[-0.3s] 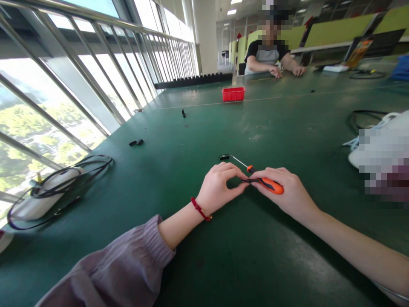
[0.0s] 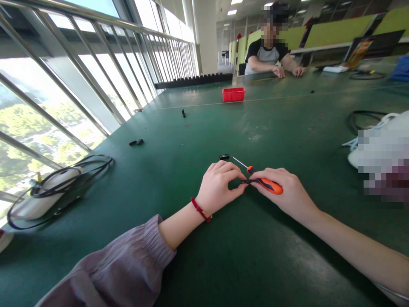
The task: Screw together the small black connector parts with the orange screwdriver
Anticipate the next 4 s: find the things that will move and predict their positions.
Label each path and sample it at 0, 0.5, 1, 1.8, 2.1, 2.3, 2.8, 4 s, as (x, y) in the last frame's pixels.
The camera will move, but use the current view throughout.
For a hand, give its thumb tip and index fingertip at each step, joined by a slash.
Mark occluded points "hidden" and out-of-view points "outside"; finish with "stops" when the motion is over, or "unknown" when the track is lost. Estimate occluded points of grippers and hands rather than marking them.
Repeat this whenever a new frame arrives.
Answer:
small black connector: (224, 157) (224, 157) (224, 159) (134, 165) (134, 165) (133, 165) (134, 164) (155, 158)
left hand: (245, 184)/(245, 182) (245, 185)/(245, 184) (227, 162)/(226, 163) (138, 166)/(133, 167) (129, 163)/(125, 163) (131, 165)/(127, 164) (133, 166)/(129, 165) (158, 161)/(157, 160)

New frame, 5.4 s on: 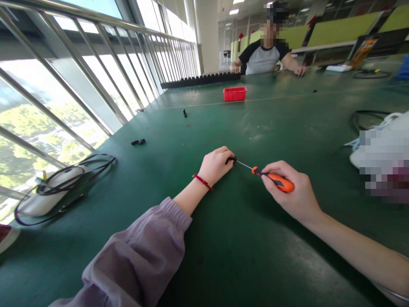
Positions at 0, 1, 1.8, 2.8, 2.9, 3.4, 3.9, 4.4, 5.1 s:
right hand: (264, 178)/(263, 177) (264, 176)/(269, 165) (264, 177)/(273, 156) (261, 178)/(270, 160) (264, 176)/(270, 160) (261, 179)/(271, 158) (262, 178)/(273, 154) (261, 178)/(267, 161) (265, 175)/(269, 161)

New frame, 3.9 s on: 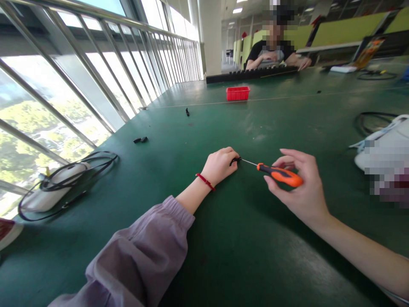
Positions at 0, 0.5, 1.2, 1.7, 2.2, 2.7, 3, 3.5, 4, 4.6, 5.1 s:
right hand: (266, 178)/(278, 154) (265, 178)/(272, 161) (269, 175)/(274, 161) (264, 181)/(269, 164) (267, 179)/(274, 158) (266, 178)/(265, 167) (267, 178)/(270, 165) (266, 179)/(271, 162) (268, 179)/(278, 155) (268, 178)/(275, 159) (267, 177)/(272, 163)

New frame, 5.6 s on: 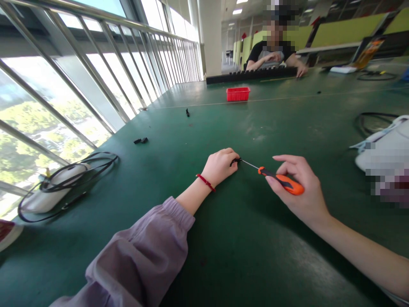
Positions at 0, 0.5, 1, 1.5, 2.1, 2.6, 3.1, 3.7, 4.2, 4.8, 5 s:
orange and black screwdriver: (274, 177) (274, 172) (273, 176) (274, 177) (274, 177) (273, 171) (274, 176) (276, 175) (272, 172) (258, 178) (259, 178)
left hand: (235, 163)/(239, 161) (235, 162)/(239, 161) (235, 162)/(239, 160) (235, 162)/(239, 161) (235, 163)/(239, 161) (235, 163)/(239, 161) (235, 163)/(239, 161) (235, 163)/(239, 161) (235, 163)/(240, 161) (234, 159)/(238, 151) (237, 156)/(238, 149)
right hand: (268, 179)/(272, 163) (269, 179)/(275, 159) (267, 179)/(270, 166) (264, 181)/(269, 165) (266, 181)/(270, 165) (270, 180)/(276, 159) (268, 179)/(271, 166) (266, 178)/(271, 161) (267, 180)/(281, 147) (259, 188)/(252, 172) (256, 187)/(253, 163)

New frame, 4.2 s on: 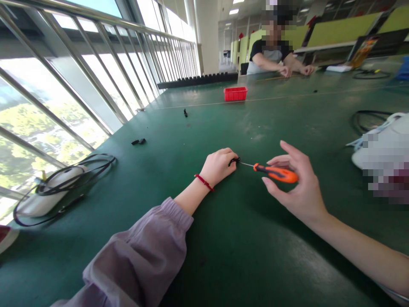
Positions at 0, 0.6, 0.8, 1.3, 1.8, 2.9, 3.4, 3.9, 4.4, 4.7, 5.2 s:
orange and black screwdriver: (269, 171) (256, 177) (257, 177) (248, 173) (248, 173) (262, 178) (284, 167) (280, 167) (277, 165) (278, 165) (278, 172)
left hand: (233, 162)/(238, 160) (232, 158)/(236, 151) (235, 156)/(236, 148) (324, 300)/(313, 207) (286, 255)/(295, 228) (232, 157)/(233, 154) (235, 159)/(238, 156) (233, 158)/(236, 157) (233, 159)/(236, 157) stops
right hand: (264, 179)/(278, 146) (257, 187)/(250, 171) (254, 186)/(251, 162) (248, 295)/(243, 232) (246, 279)/(229, 273) (267, 187)/(261, 180) (283, 170)/(278, 167) (282, 168)/(276, 166) (279, 168)/(273, 164) (281, 168)/(275, 163) (282, 166)/(277, 161)

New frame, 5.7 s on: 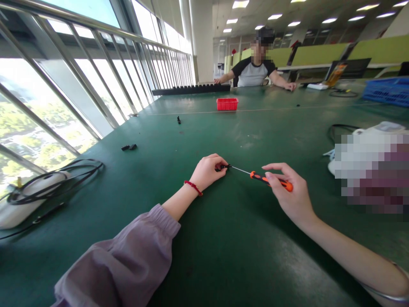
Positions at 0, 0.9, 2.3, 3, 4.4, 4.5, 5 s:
right hand: (265, 175)/(263, 170) (265, 177)/(269, 165) (263, 178)/(267, 165) (262, 180)/(270, 160) (261, 179)/(263, 173) (264, 179)/(268, 165) (263, 181)/(260, 180)

